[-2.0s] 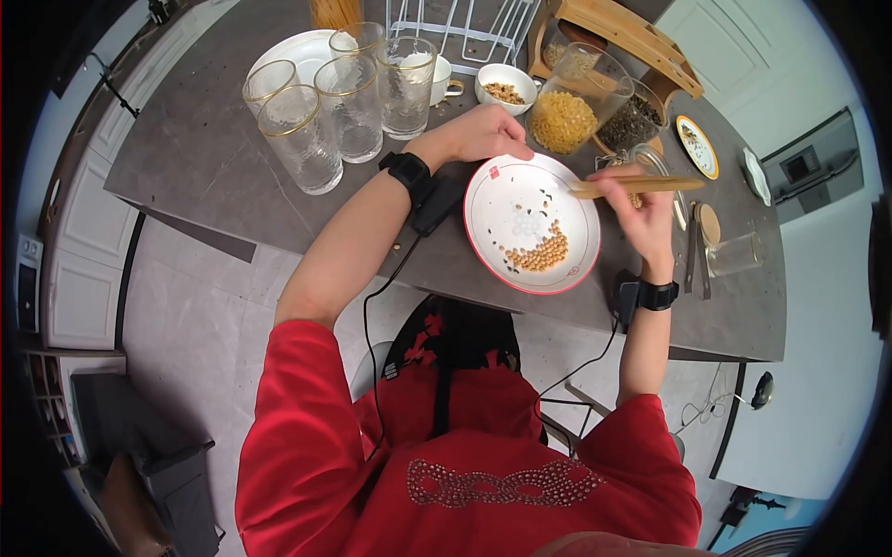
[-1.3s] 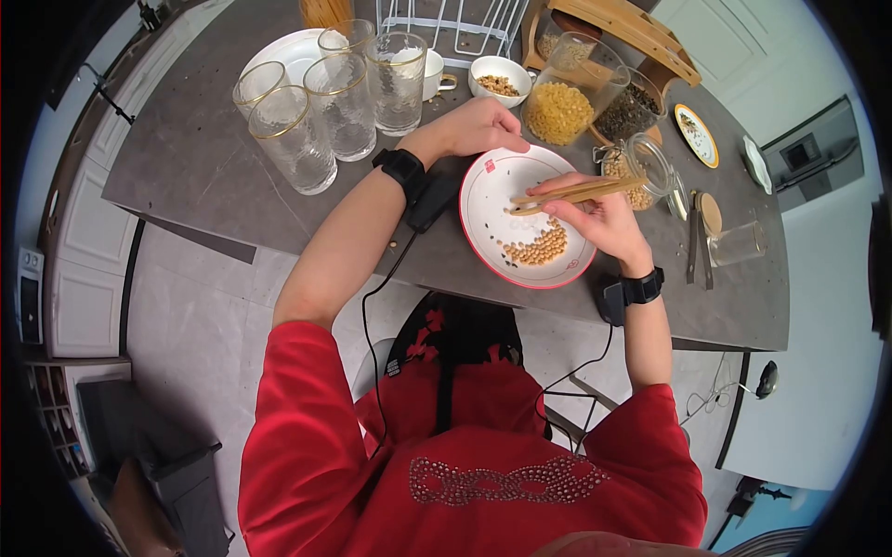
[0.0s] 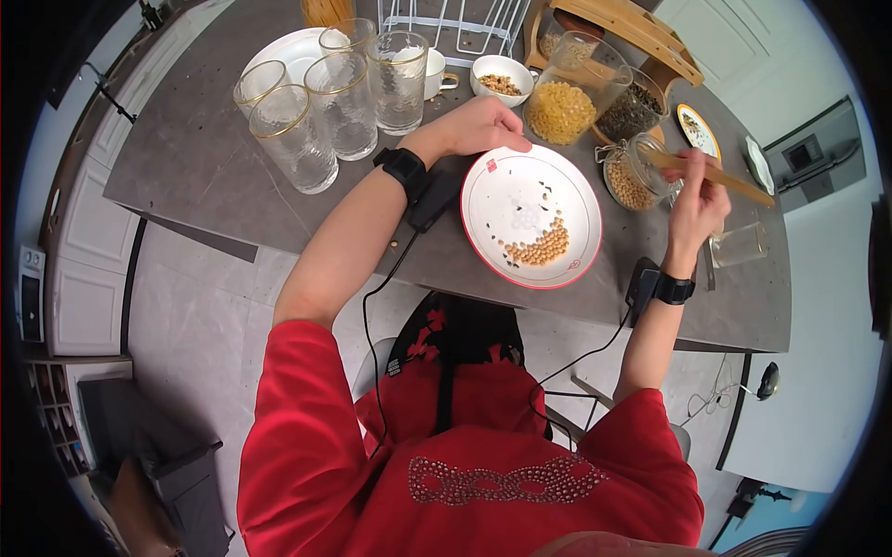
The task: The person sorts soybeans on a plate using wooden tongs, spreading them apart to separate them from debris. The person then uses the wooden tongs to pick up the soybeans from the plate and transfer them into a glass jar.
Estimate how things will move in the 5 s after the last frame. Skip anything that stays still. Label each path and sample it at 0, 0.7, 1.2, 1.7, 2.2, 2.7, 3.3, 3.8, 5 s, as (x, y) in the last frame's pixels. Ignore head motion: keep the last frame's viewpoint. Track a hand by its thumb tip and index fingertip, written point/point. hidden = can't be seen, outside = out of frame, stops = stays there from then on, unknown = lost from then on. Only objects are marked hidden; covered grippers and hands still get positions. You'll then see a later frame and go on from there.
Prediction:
wooden tongs: (708, 173) (601, 179) (708, 165) (621, 185) (686, 164) (638, 185) (608, 192) (705, 170) (717, 170)
right hand: (689, 152)/(680, 154) (567, 190)/(568, 183) (692, 145)/(681, 143) (587, 194)/(587, 189) (656, 151)/(651, 148) (612, 183)/(609, 179) (577, 208)/(575, 200) (692, 151)/(683, 149) (706, 148)/(691, 145)

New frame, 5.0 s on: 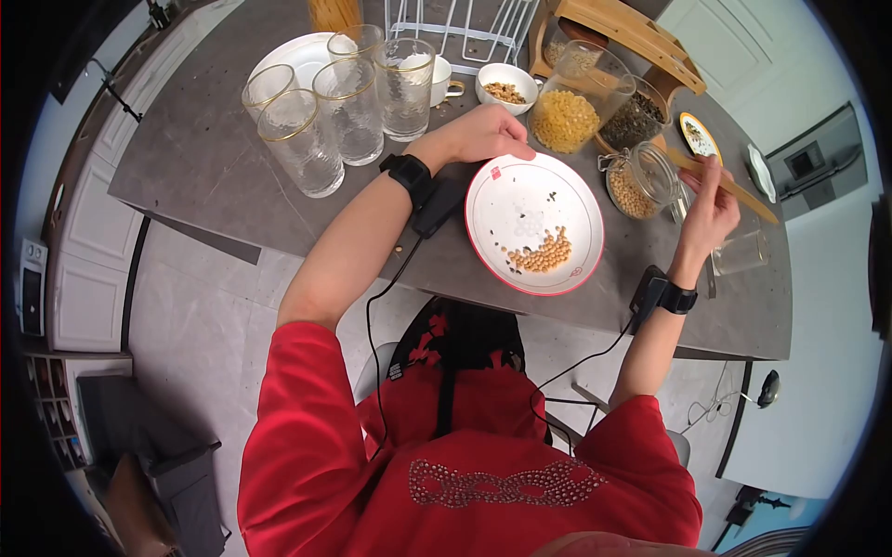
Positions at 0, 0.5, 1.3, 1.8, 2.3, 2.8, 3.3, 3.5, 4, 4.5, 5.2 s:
wooden tongs: (718, 178) (622, 203) (704, 177) (623, 204) (712, 177) (622, 201) (647, 187) (714, 178) (608, 207) (669, 177) (614, 202)
right hand: (708, 157)/(692, 153) (592, 217)/(587, 211) (684, 159)/(670, 158) (591, 219)/(590, 211) (685, 159)/(675, 156) (586, 211)/(587, 207) (603, 196)/(602, 192) (692, 157)/(684, 155) (574, 224)/(574, 214) (636, 174)/(630, 171) (583, 223)/(582, 217)

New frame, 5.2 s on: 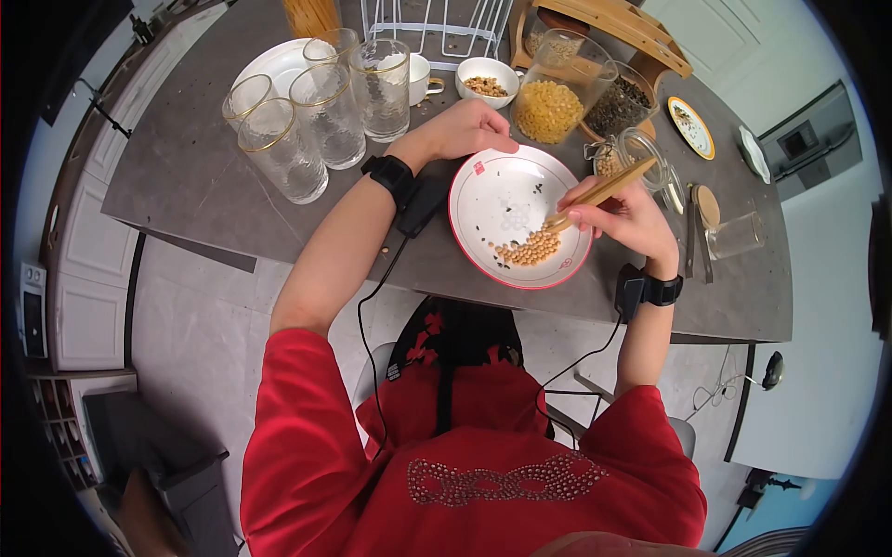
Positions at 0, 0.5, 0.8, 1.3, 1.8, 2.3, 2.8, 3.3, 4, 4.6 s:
wooden tongs: (601, 191) (647, 161) (694, 157) (601, 186) (639, 166) (645, 177) (604, 188) (657, 166) (606, 176) (600, 186)
right hand: (569, 213)/(568, 208) (615, 161)/(609, 162) (673, 138)/(663, 138) (565, 201)/(566, 195) (600, 175)/(597, 172) (618, 171)/(616, 173) (576, 203)/(577, 198) (631, 162)/(623, 167) (575, 186)/(574, 185) (571, 200)/(572, 200)

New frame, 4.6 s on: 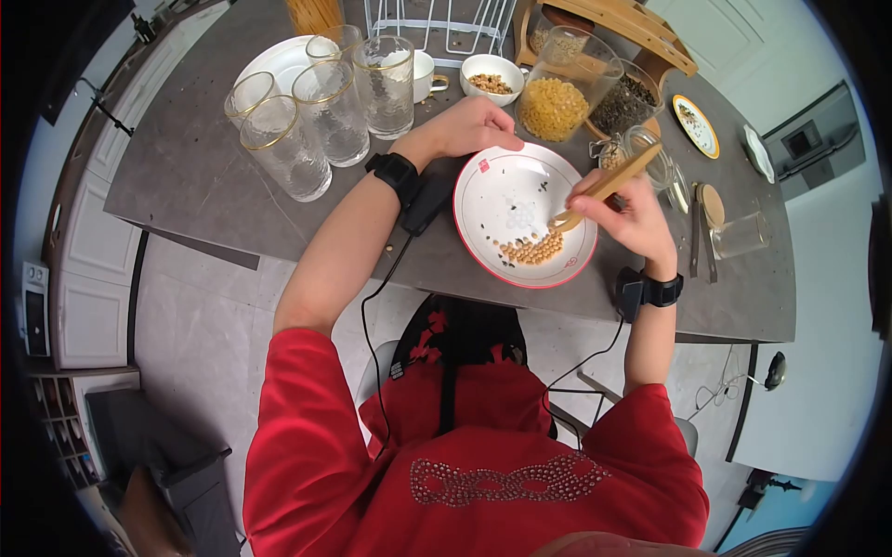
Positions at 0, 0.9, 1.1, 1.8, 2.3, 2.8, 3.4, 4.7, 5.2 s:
wooden tongs: (606, 185) (716, 164) (642, 173) (688, 152) (606, 190) (661, 160) (619, 182) (606, 184) (711, 161)
right hand: (576, 199)/(578, 199) (691, 141)/(682, 143) (620, 165)/(617, 166) (661, 137)/(660, 140) (572, 210)/(573, 204) (621, 157)/(619, 153) (584, 196)/(586, 193) (570, 205)/(574, 198) (693, 143)/(685, 144)

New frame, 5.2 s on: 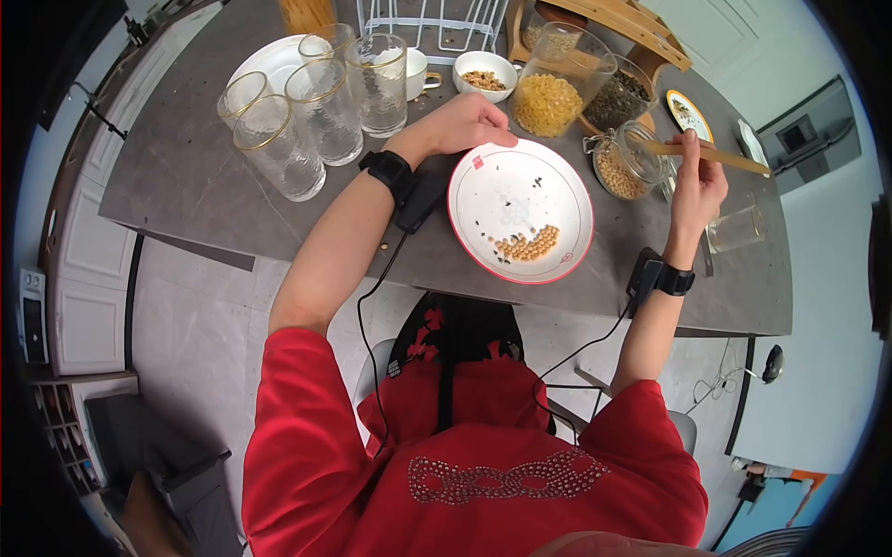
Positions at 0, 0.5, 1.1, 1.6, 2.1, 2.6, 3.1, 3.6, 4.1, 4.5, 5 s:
wooden tongs: (705, 155) (598, 189) (592, 189) (692, 153) (611, 180) (700, 153) (607, 183) (692, 153) (603, 180) (593, 181) (593, 178)
right hand: (687, 137)/(679, 139) (563, 214)/(564, 207) (560, 213)/(560, 208) (672, 139)/(666, 139) (575, 199)/(576, 192) (672, 133)/(666, 131) (575, 201)/(576, 195) (659, 135)/(652, 136) (570, 197)/(572, 193) (559, 204)/(563, 196) (562, 193)/(568, 189)

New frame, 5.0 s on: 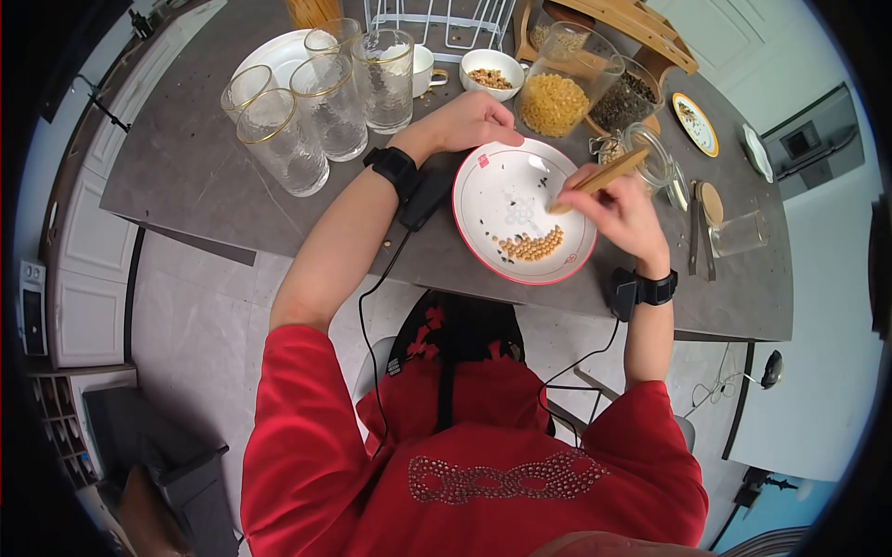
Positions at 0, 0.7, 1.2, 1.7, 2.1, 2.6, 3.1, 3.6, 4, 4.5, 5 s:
wooden tongs: (599, 180) (624, 176) (604, 162) (616, 171) (631, 174) (632, 181) (628, 188) (618, 174) (604, 186) (703, 163) (627, 187)
left hand: (515, 143)/(498, 150) (518, 143)/(503, 149) (518, 143)/(503, 149) (518, 142)/(505, 147) (514, 141)/(503, 146) (514, 136)/(503, 145) (507, 100)/(510, 100) (504, 111)/(496, 121) (511, 133)/(495, 137) stops
right hand: (567, 194)/(574, 190) (590, 188)/(594, 185) (565, 183)/(591, 188) (580, 187)/(582, 188) (588, 175)/(595, 174) (590, 170)/(598, 174) (588, 172)/(597, 164) (584, 187)/(585, 184) (572, 204)/(577, 199) (678, 136)/(670, 139) (595, 201)/(594, 196)

